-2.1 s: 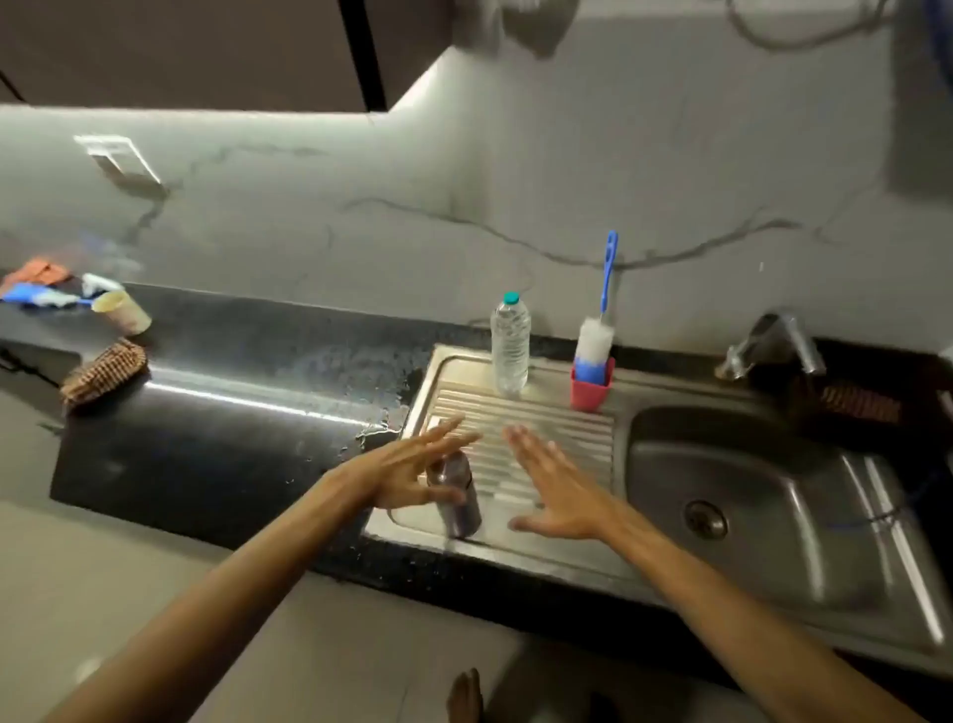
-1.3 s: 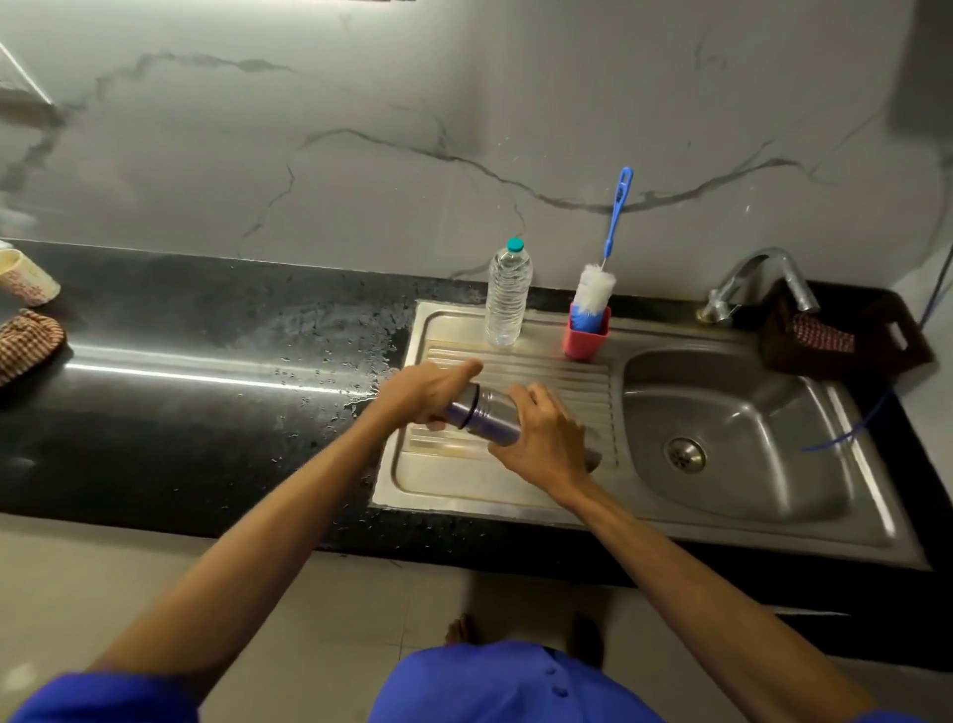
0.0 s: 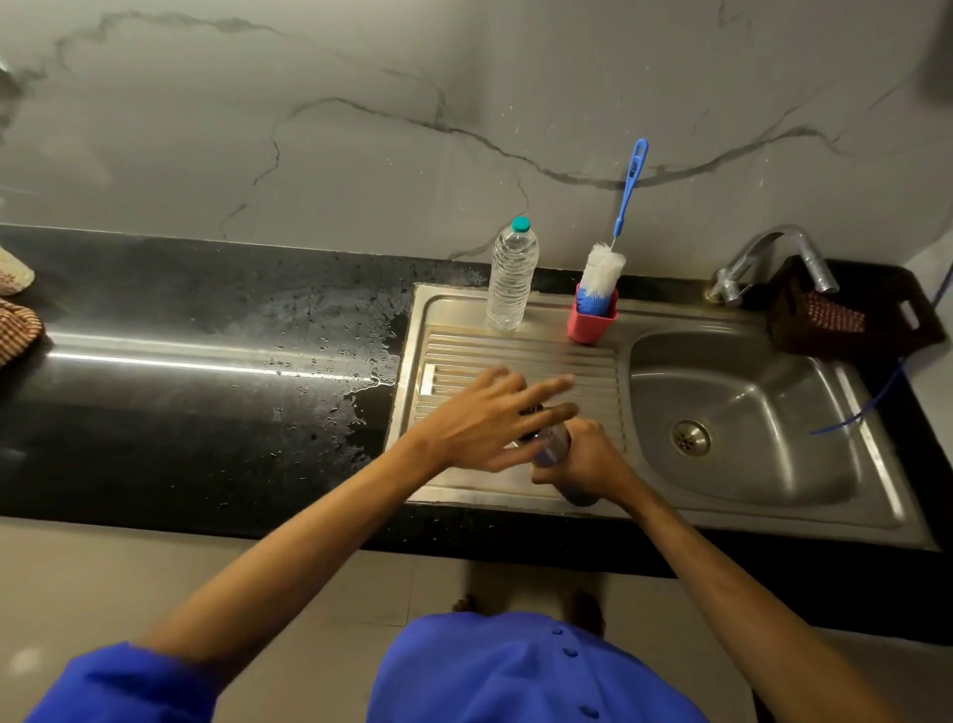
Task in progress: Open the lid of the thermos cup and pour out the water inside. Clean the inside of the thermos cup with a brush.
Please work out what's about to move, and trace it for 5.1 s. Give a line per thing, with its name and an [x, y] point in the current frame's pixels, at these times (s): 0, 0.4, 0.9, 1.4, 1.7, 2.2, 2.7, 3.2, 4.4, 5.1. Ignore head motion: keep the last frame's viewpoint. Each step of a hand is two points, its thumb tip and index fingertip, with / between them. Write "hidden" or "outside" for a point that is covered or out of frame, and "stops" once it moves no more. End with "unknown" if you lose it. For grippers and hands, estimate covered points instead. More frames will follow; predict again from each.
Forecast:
stainless steel thermos body: [566, 462] [608, 418] [690, 415] [838, 396] [915, 334] [877, 322] [715, 363] [443, 336] [477, 334] [637, 354]
black thermos stopper: [535, 429] [494, 407] [517, 448] [545, 464] stops
blue and white bottle brush: [608, 253] [608, 253] [608, 253] [608, 253] [608, 253] [608, 253] [608, 253] [608, 253] [631, 243] [786, 221]
left hand: [546, 438]/[561, 403] [514, 375]/[502, 422] [543, 436]/[529, 439] [568, 453]/[550, 440] [622, 402]/[604, 405] [622, 390]/[620, 399] [689, 412]/[638, 364] [463, 369]/[431, 345] [497, 362]/[471, 328] [643, 391]/[619, 357]
right hand: [531, 476]/[534, 434] [578, 431]/[582, 387] [666, 450]/[689, 413] [797, 423]/[807, 367] [857, 362]/[841, 339] [850, 350]/[820, 331] [700, 391]/[695, 352] [540, 336]/[538, 310] [675, 206]/[686, 191] [905, 200]/[882, 200]

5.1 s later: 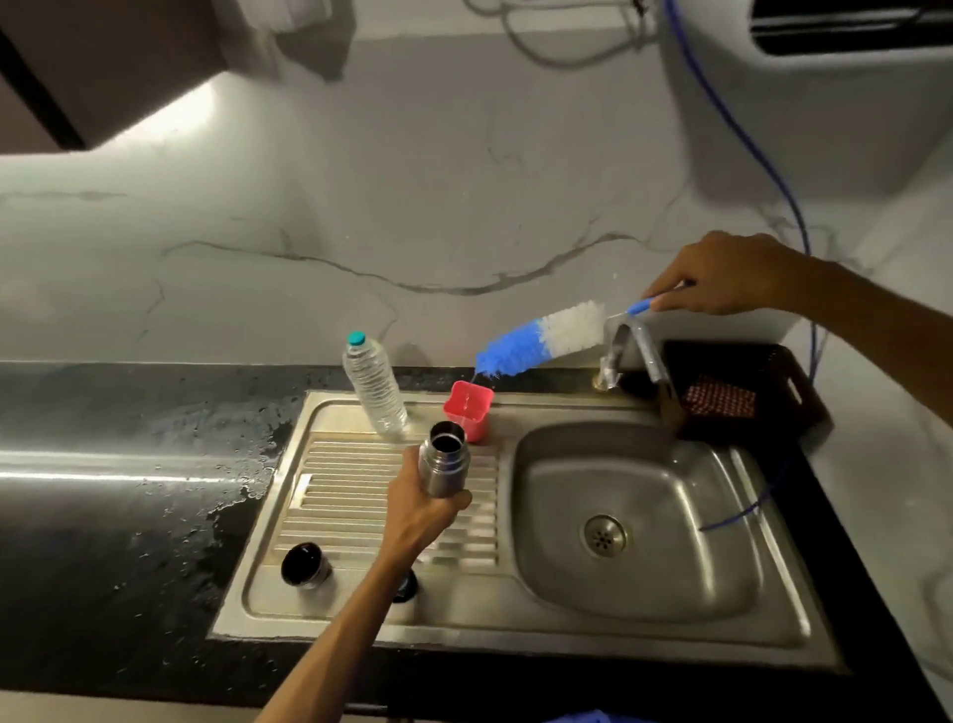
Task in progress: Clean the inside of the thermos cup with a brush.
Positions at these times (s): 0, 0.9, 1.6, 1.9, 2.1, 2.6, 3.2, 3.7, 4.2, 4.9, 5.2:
stainless steel thermos body: [442, 465] [530, 393] [491, 380] [480, 374] [499, 382] [540, 390] [460, 432] [306, 472] [128, 484] [166, 479] [252, 472]
blue and white bottle brush: [590, 321] [741, 364] [698, 385] [669, 405] [641, 409] [619, 428] [622, 455] [530, 454] [517, 367] [496, 364] [517, 365]
left hand: [464, 502]/[440, 467] [542, 432]/[534, 378] [506, 413]/[509, 360] [491, 405]/[500, 357] [509, 413]/[525, 363] [537, 427]/[560, 371] [490, 461]/[507, 405] [322, 514]/[333, 440] [156, 530]/[160, 453] [187, 515]/[183, 448] [261, 506]/[272, 446]
right hand: [649, 303]/[642, 301] [889, 365]/[863, 348] [802, 385]/[784, 386] [777, 408]/[762, 411] [745, 420]/[739, 421] [694, 459]/[703, 456] [724, 458]/[731, 476] [620, 443]/[646, 448] [526, 347]/[548, 338] [498, 341]/[513, 336] [521, 339]/[540, 341]

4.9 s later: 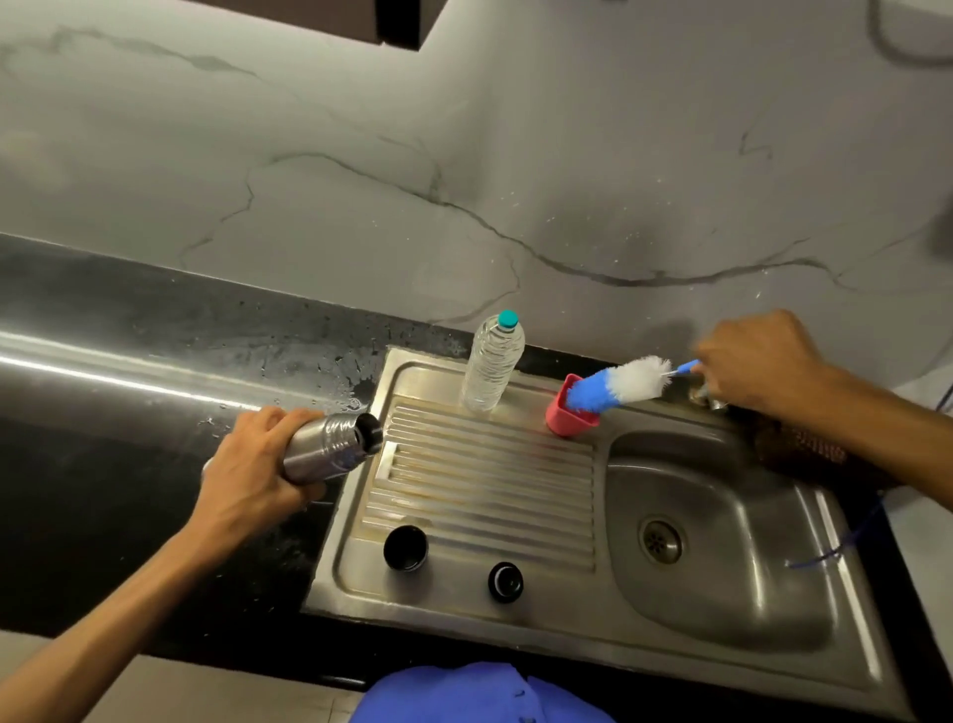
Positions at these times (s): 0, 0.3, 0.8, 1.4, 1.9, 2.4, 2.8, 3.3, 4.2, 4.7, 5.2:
stainless steel thermos body: [298, 453] [392, 457] [599, 459] [744, 480] [804, 507] [784, 509] [791, 503] [790, 514] [730, 486] [764, 506] [727, 532]
blue and white bottle brush: [652, 377] [689, 386] [911, 463] outside outside [925, 569] [942, 572] [934, 590] [935, 582] [911, 577] [867, 588]
left hand: [319, 496]/[316, 419] [405, 500]/[409, 429] [601, 504]/[609, 435] [741, 525]/[762, 470] [819, 547]/[851, 493] [796, 545]/[820, 487] [807, 542]/[834, 490] [794, 547]/[826, 496] [749, 528]/[773, 480] [774, 549]/[805, 502] [731, 571]/[758, 515]
right hand: [705, 370]/[721, 367] [748, 379]/[758, 381] outside outside outside outside outside outside outside outside [926, 637]/outside

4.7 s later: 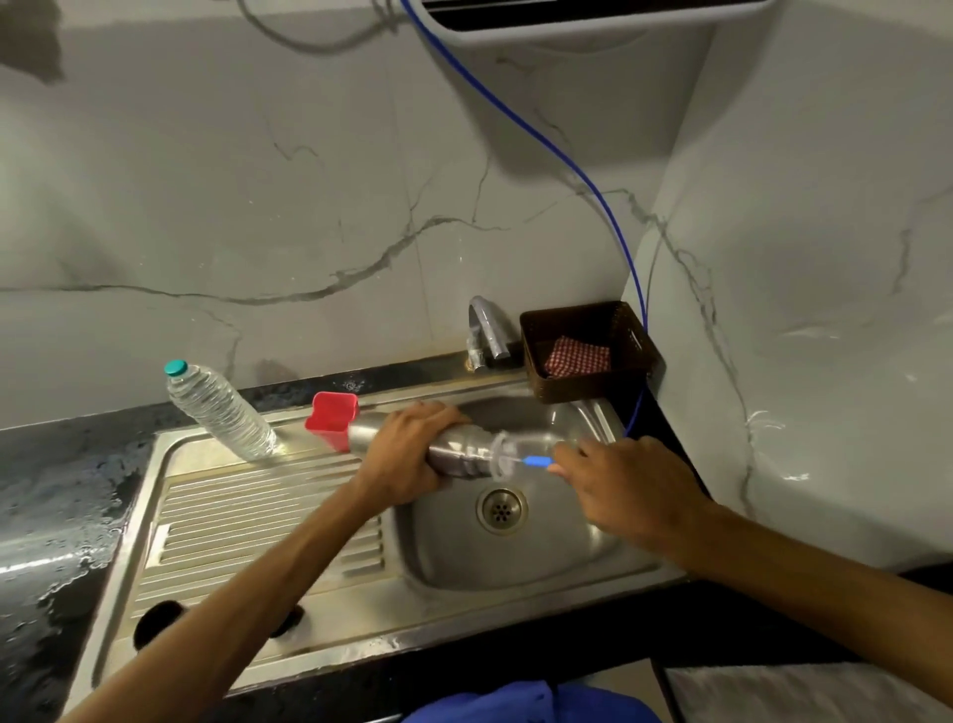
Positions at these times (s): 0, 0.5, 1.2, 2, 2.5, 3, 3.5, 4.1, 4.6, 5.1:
stainless steel thermos body: [426, 444] [408, 481] [188, 506] [10, 588] outside outside [57, 556] [401, 458] [465, 425] [462, 436]
blue and white bottle brush: [511, 456] [480, 481] [478, 436] [338, 410] [293, 386] [279, 403] [347, 388] [516, 407] [558, 370] [524, 350]
left hand: [449, 479]/[462, 426] [422, 515]/[436, 454] [210, 550]/[209, 480] [81, 596]/[1, 562] outside outside [83, 559]/[68, 518] [437, 463]/[395, 428] [513, 428]/[479, 382] [490, 446]/[471, 406]
right hand: [570, 475]/[585, 473] [543, 503]/[558, 491] [549, 426]/[579, 438] [377, 397]/[397, 401] [329, 371]/[345, 372] [312, 384]/[323, 385] [390, 373]/[399, 377] [600, 429]/[596, 436] [633, 418]/[627, 413] [585, 410]/[575, 405]

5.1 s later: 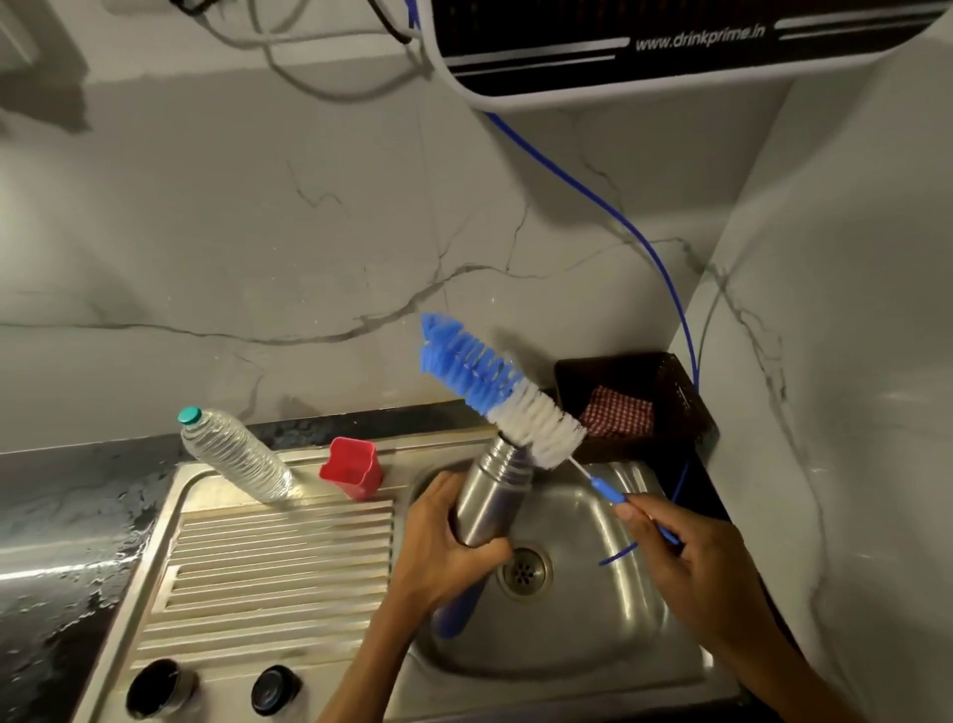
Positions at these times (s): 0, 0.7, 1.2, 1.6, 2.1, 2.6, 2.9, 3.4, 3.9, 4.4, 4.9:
stainless steel thermos body: [479, 529] [462, 547] [443, 535] [418, 555] [399, 514] [430, 509] [405, 513] [403, 475] [416, 496] [427, 508] [395, 484]
blue and white bottle brush: [555, 437] [536, 477] [454, 476] [432, 498] [466, 504] [476, 476] [457, 512] [484, 493] [469, 475] [448, 445] [448, 462]
left hand: [510, 543]/[491, 494] [490, 547]/[476, 518] [418, 477]/[411, 487] [359, 507]/[418, 502] [379, 480]/[413, 471] [412, 453]/[429, 459] [352, 454]/[415, 453] [370, 441]/[413, 445] [418, 457]/[419, 456] [423, 466]/[428, 469] [384, 441]/[395, 442]
right hand: [625, 521]/[613, 510] [605, 548]/[591, 550] [520, 554]/[514, 553] [491, 581]/[485, 586] [515, 598]/[505, 599] [527, 562]/[517, 571] [517, 589]/[511, 594] [534, 581]/[526, 590] [517, 553]/[517, 572] [499, 509]/[501, 526] [511, 505]/[514, 513]

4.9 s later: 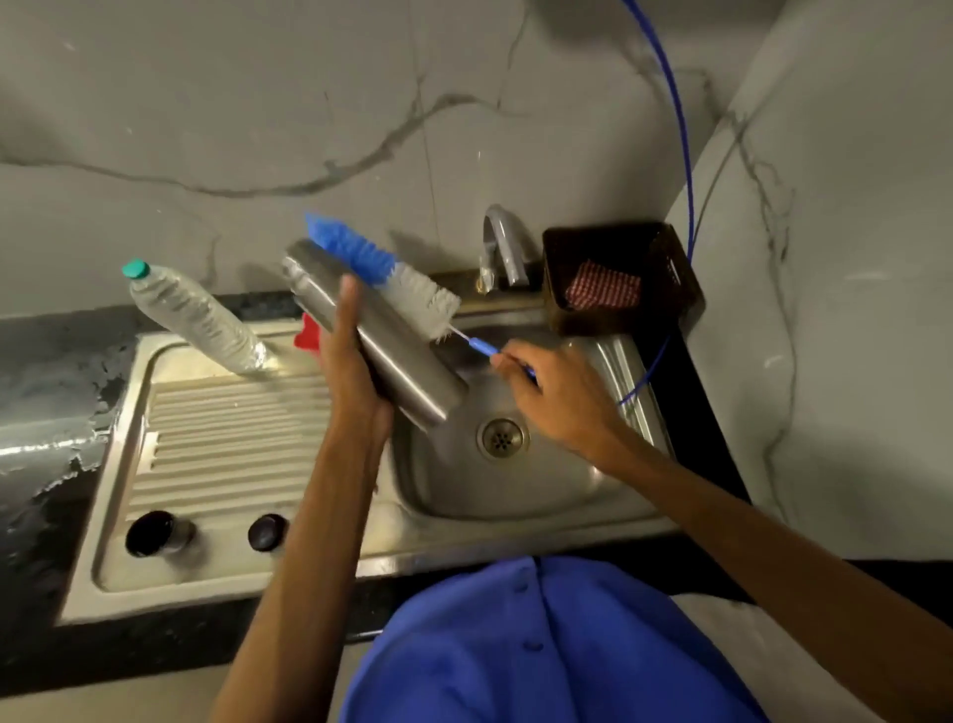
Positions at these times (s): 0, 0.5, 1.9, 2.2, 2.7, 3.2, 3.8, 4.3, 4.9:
stainless steel thermos body: [375, 335] [347, 330] [302, 411] [166, 427] [207, 423] [242, 396] [318, 322] [266, 315] [354, 367]
blue and white bottle brush: [432, 312] [438, 327] [363, 395] [371, 340] [348, 320] [376, 314] [420, 334] [421, 345] [392, 330]
left hand: [361, 283]/[373, 294] [338, 282]/[356, 294] [294, 378]/[291, 392] [160, 393]/[143, 402] [213, 393]/[200, 403] [235, 384]/[222, 387] [277, 287]/[291, 293] [188, 288]/[259, 280] [287, 316]/[349, 308]
right hand: [499, 355]/[501, 365] [508, 381]/[512, 403] [424, 419]/[441, 431] [430, 352]/[446, 359] [402, 308]/[412, 306] [427, 308]/[443, 303] [486, 384]/[488, 396] [497, 393]/[496, 391] [465, 379]/[467, 382]

